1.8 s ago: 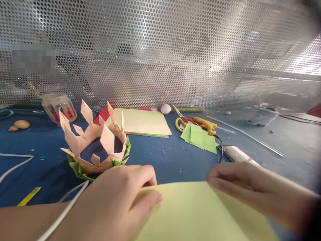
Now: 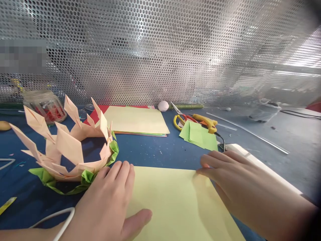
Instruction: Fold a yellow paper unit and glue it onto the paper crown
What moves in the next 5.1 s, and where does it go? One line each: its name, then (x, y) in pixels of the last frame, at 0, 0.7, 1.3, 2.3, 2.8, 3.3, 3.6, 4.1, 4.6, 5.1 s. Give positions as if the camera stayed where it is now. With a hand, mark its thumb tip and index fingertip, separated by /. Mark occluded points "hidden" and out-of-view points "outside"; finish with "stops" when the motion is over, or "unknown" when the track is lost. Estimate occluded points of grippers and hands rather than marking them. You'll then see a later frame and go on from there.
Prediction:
yellow paper sheet being folded: (171, 206) (163, 216) (163, 232) (176, 227) outside (166, 238) (176, 234) (182, 229) (177, 215) (165, 208)
left hand: (145, 203)/(132, 169) (143, 196)/(151, 185) (135, 212)/(133, 217) (154, 180)/(141, 190) (171, 230)/(174, 232) (167, 218)/(159, 205) (166, 227)/(155, 217) (169, 223)/(148, 211) (135, 181)/(151, 187) (141, 195)/(155, 179)

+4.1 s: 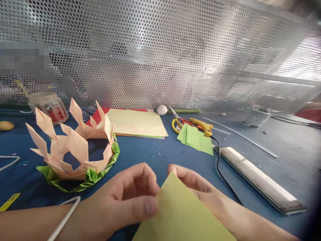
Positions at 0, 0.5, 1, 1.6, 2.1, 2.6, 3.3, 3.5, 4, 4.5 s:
yellow paper sheet being folded: (178, 216) (174, 211) (163, 206) (164, 205) (164, 205) (168, 195) (191, 197) (191, 197) (189, 192) (192, 193)
left hand: (168, 207)/(149, 202) (136, 178)/(150, 185) (141, 194)/(154, 179) (145, 194)/(153, 183) (139, 208)/(158, 189) (152, 212)/(150, 168) (155, 216)/(159, 177) (150, 212)/(159, 186) (155, 227)/(155, 171) (152, 219)/(161, 187)
right hand: (176, 189)/(178, 192) (172, 174)/(171, 175) (168, 176)/(159, 181) (168, 176)/(159, 182) (170, 174)/(161, 179) (180, 159)/(178, 155) (193, 170)/(187, 155) (192, 167)/(187, 154) (192, 172)/(186, 167) (194, 177)/(195, 179)

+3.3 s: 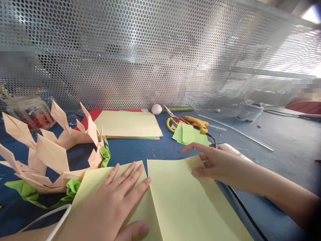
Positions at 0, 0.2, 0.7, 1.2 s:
left hand: (148, 228)/(153, 182) (144, 223)/(154, 192) outside/(149, 175) (146, 232)/(155, 194)
right hand: (189, 171)/(182, 155) (188, 169)/(182, 154) (188, 175)/(182, 169) (190, 180)/(192, 181)

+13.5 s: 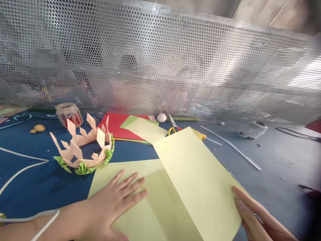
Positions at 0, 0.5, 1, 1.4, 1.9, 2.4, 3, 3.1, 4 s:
yellow paper sheet being folded: hidden (157, 199) (154, 204) (156, 190) (153, 187) (154, 189) stops
left hand: outside/(150, 192) (125, 212)/(152, 193) (134, 195)/(140, 164) (146, 195)/(154, 188) (138, 196)/(157, 191) (135, 195)/(156, 186) (139, 198)/(156, 186) (136, 196)/(156, 186) (137, 194)/(156, 185)

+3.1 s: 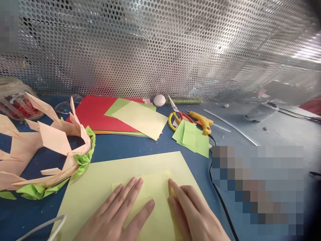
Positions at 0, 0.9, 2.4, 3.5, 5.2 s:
left hand: (128, 217)/(155, 202) (128, 214)/(156, 201) (133, 215)/(171, 221) (138, 222)/(167, 218) (121, 235)/(156, 227)
right hand: (173, 200)/(163, 180) (174, 198)/(165, 174) (173, 171)/(169, 177) (178, 173)/(174, 169) (194, 221)/(170, 211)

